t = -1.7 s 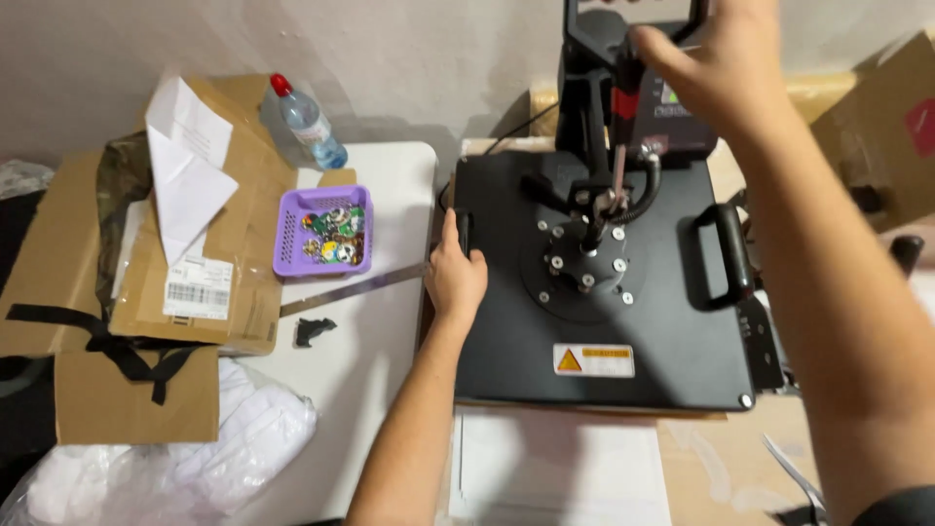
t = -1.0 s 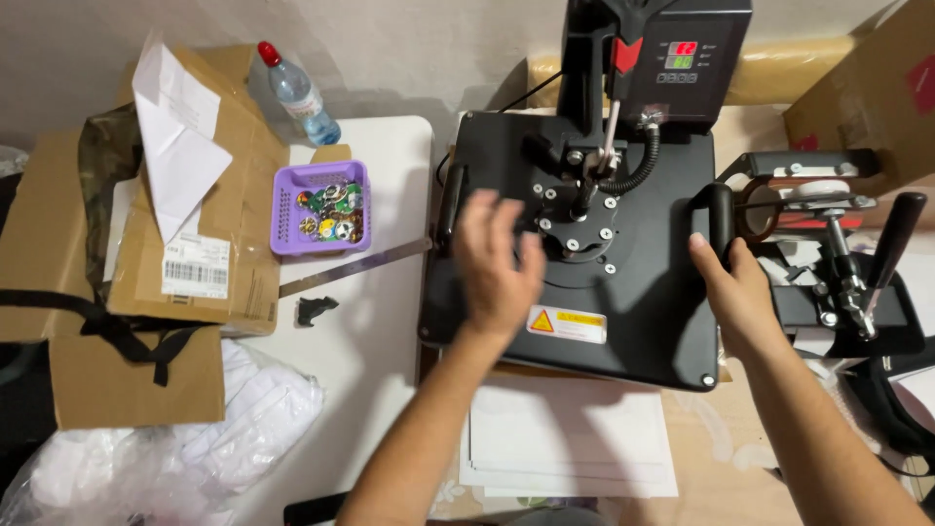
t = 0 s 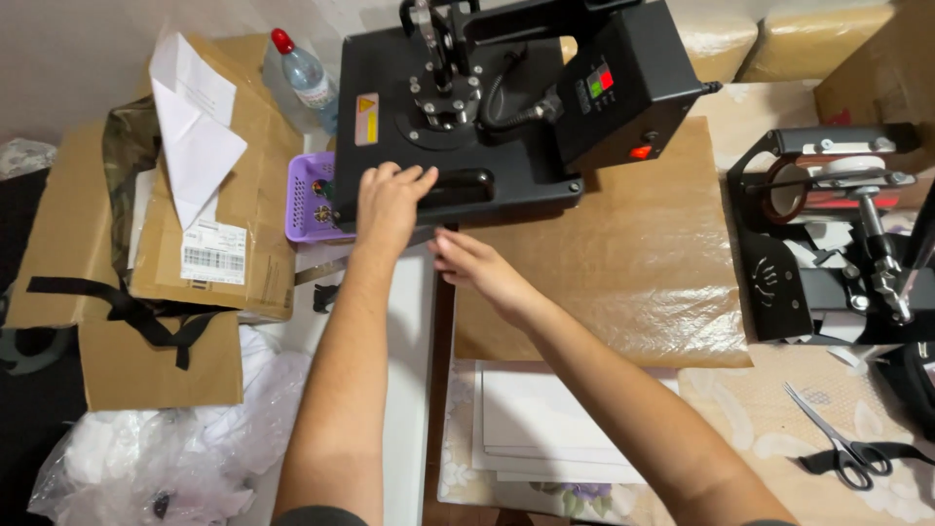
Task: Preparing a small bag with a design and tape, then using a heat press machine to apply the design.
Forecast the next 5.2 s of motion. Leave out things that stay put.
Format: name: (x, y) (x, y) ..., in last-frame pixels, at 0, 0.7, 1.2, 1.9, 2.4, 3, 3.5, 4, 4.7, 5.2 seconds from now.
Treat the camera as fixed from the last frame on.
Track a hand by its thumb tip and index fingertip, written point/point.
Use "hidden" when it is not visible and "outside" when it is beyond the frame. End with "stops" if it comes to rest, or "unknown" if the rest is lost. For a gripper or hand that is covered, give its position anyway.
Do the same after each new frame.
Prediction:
brown Teflon sheet: (599, 256) (606, 254) (600, 253) (465, 435) (303, 461) (349, 455) (351, 434) stops
white paper sheet: hidden hidden hidden (592, 247) (592, 247) (592, 247) (590, 245) (537, 241) (582, 339) (580, 449)
left hand: (419, 188)/(437, 173) (454, 240)/(447, 242) (451, 241)/(449, 243) outside outside outside (430, 337)/(436, 337) (455, 281)/(455, 283) (504, 424)/(519, 408) (459, 406)/(473, 404)
right hand: (446, 239)/(443, 232) (725, 228)/(730, 228) (725, 221)/(730, 223) (630, 272)/(624, 270) (308, 334)/(308, 312) (602, 301)/(602, 290) (678, 259)/(672, 268) (622, 285)/(608, 287) (631, 423)/(645, 441) (671, 447)/(666, 434)

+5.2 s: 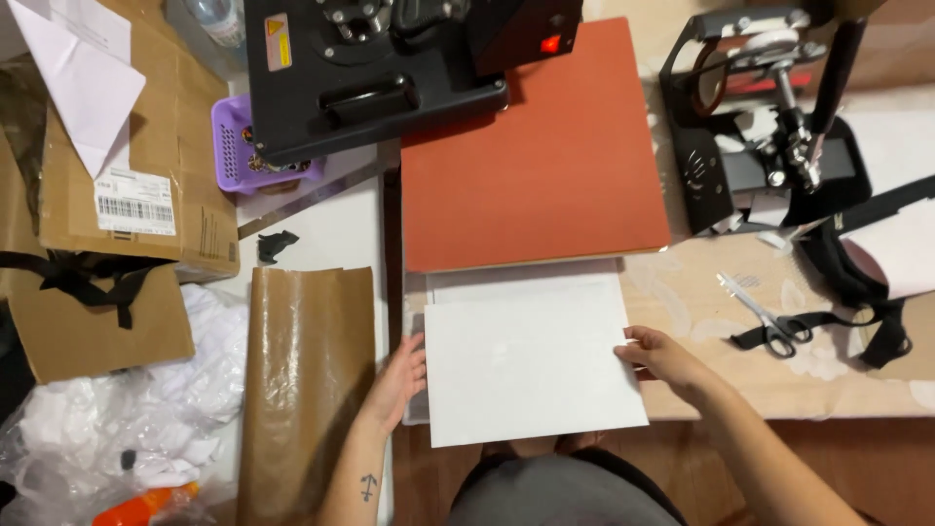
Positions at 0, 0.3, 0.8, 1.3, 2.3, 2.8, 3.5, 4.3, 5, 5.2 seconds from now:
white paper sheet: (533, 365) (530, 332) stops
white transfer paper with faint printed design: (894, 153) (894, 153) (894, 153) (894, 153) (907, 154) (907, 160) (881, 161) (894, 167) (899, 169) (911, 173)
left hand: (404, 332)/(425, 334) (421, 319)/(418, 317) (506, 329)/(493, 315) (723, 318)/(720, 311) (785, 331)/(780, 325) (771, 343)/(764, 335) (863, 147)/(857, 120) (879, 174)/(874, 135) (881, 169)/(880, 126) (900, 140)/(893, 131)
right hand: (613, 347)/(611, 339) (623, 315)/(638, 296) (913, 296)/(915, 283) outside outside outside (926, 147)/(922, 121) outside (923, 147)/(921, 136) outside

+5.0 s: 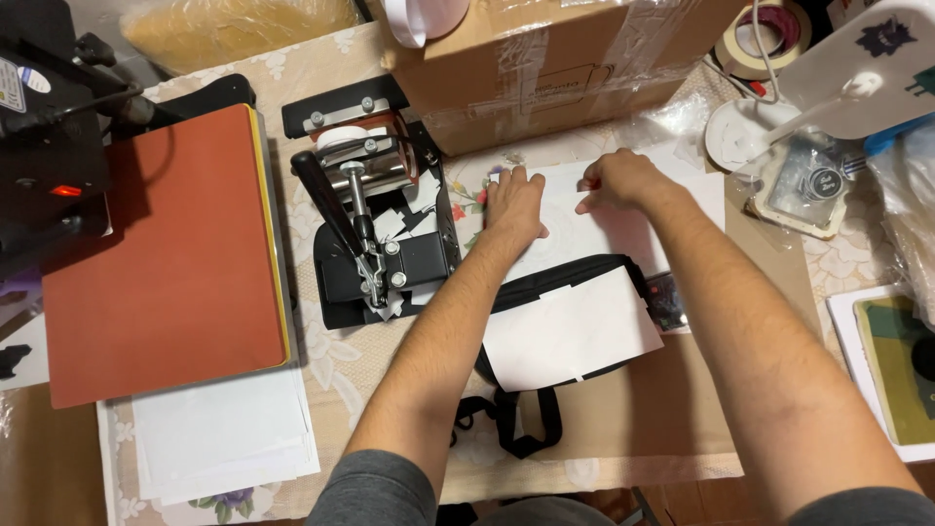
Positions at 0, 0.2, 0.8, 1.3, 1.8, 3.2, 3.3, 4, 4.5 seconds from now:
white transfer paper with faint printed design: (592, 219) (592, 228) (620, 217) (627, 252) (614, 190) (218, 404) (200, 418) (57, 369) (96, 300)
left hand: (544, 234)/(539, 187) (541, 209)/(539, 197) (519, 213)/(514, 189) (520, 272)/(526, 246) (486, 300)/(472, 243) (181, 452)/(185, 432) (160, 458)/(172, 432) (50, 386)/(77, 363) (121, 305)/(130, 292)
right hand: (578, 209)/(584, 193) (586, 203)/(590, 197) (623, 181)/(628, 173) (675, 237)/(681, 233) (782, 162)/(801, 152) (467, 342)/(472, 312) (359, 402)/(358, 365) (220, 321)/(236, 295) (217, 268)/(222, 252)

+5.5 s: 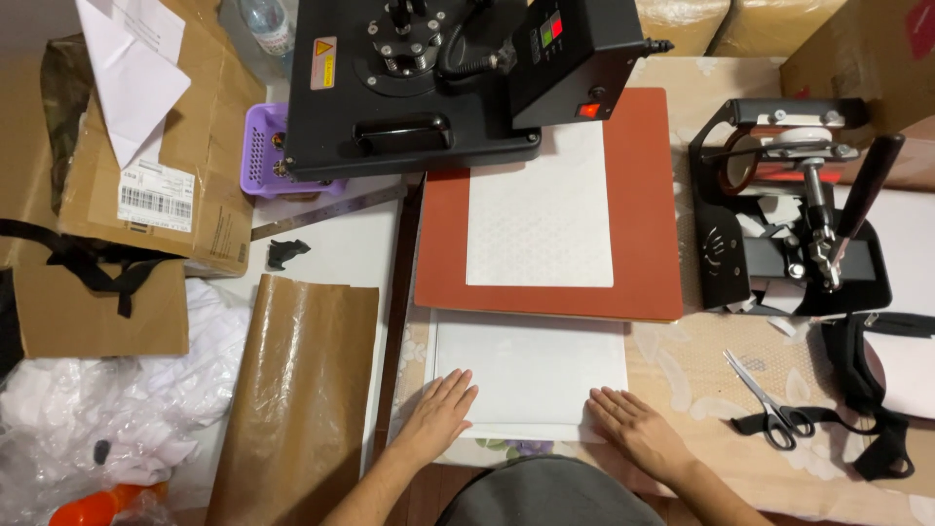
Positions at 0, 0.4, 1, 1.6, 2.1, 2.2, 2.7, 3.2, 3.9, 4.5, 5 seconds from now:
brown Teflon sheet: (299, 397) (299, 397) (322, 400) (288, 310) (402, 293) (426, 279) (523, 326) (532, 268) (530, 218) (542, 206) (525, 203)
left hand: (468, 420)/(476, 387) (443, 410)/(441, 380) (270, 393)/(261, 394) (204, 438)/(244, 380) (359, 327)/(373, 294) (383, 313)/(392, 283) (390, 301)/(383, 286) (416, 347)/(400, 343) (407, 289)/(395, 271) (418, 277)/(409, 258) (424, 274)/(404, 261)
right hand: (606, 428)/(588, 399) (606, 426)/(593, 406) (497, 410)/(486, 387) (414, 308)/(420, 291) (506, 276)/(512, 266) (540, 265)/(547, 251) (663, 264)/(660, 262) (662, 235)/(661, 236) (667, 146)/(674, 144) (674, 205)/(691, 192) (647, 179)/(663, 157)

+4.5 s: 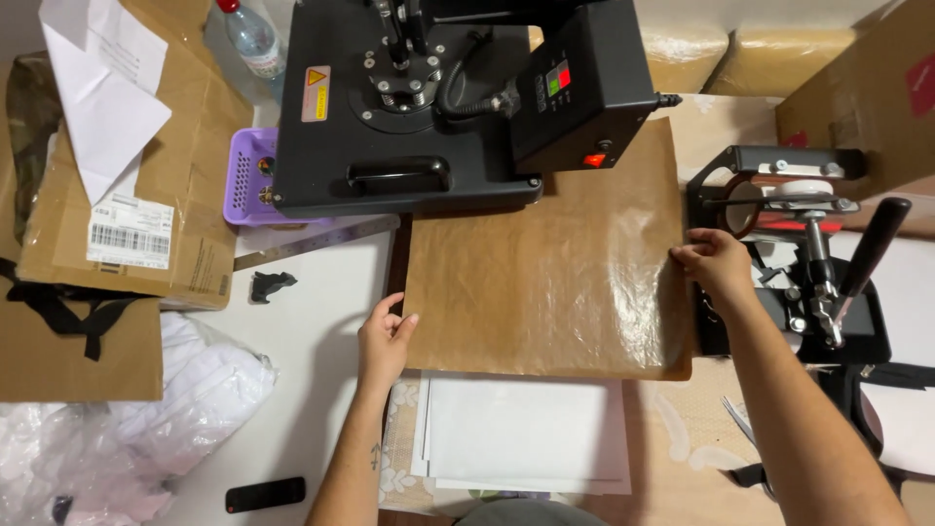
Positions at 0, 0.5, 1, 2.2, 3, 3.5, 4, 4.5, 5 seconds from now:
black swing-away heat press: (405, 94) (405, 94) (395, 96) (525, 212) (553, 216) (557, 217) (552, 229) (552, 227) (558, 219)
brown Teflon sheet: (548, 263) (544, 271) (489, 374) stops
left hand: (412, 318)/(402, 297) (418, 317)/(397, 301) (403, 330)/(380, 321) (422, 173)/(391, 140) (432, 187)/(413, 136) (431, 185)/(417, 137) (429, 194)/(418, 146) (438, 198)/(425, 152) (598, 296)/(610, 235)
right hand: (674, 248)/(691, 234) (651, 226)/(667, 206) (361, 208)/(368, 158) (644, 270)/(683, 200) unknown

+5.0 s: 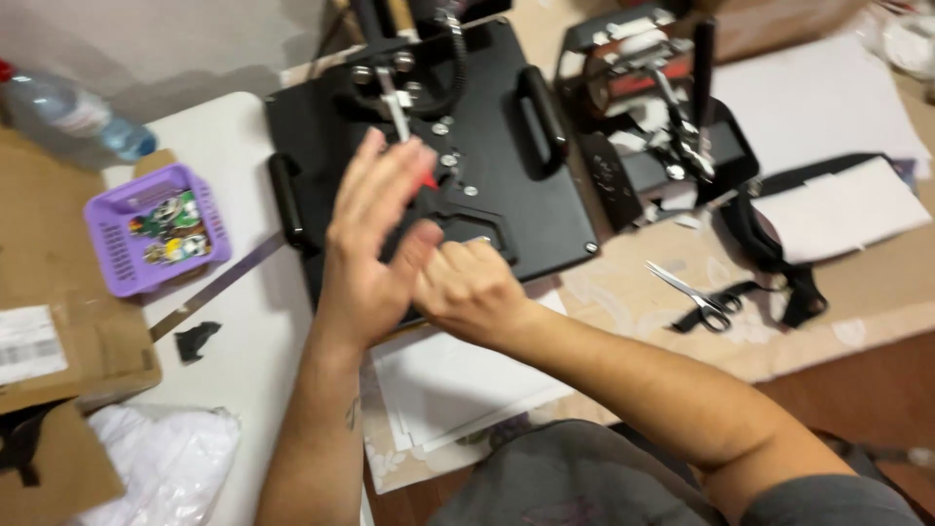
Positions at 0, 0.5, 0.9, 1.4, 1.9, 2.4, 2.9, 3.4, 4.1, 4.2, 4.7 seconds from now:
small white piece of tape: (687, 221) (687, 221) (687, 221) (687, 221) (684, 210) (776, 225) (902, 219) outside outside outside outside
left hand: (430, 220)/(421, 157) (496, 248)/(494, 197) (522, 225)/(498, 198) (736, 247)/(737, 242) (687, 228)/(692, 215) (776, 232)/(769, 232) (907, 232)/(898, 225) outside outside outside outside
right hand: (424, 267)/(427, 283) (438, 295)/(427, 284) (754, 282)/(773, 239) outside outside (923, 233)/(923, 217) (910, 221)/(895, 219) outside outside outside outside

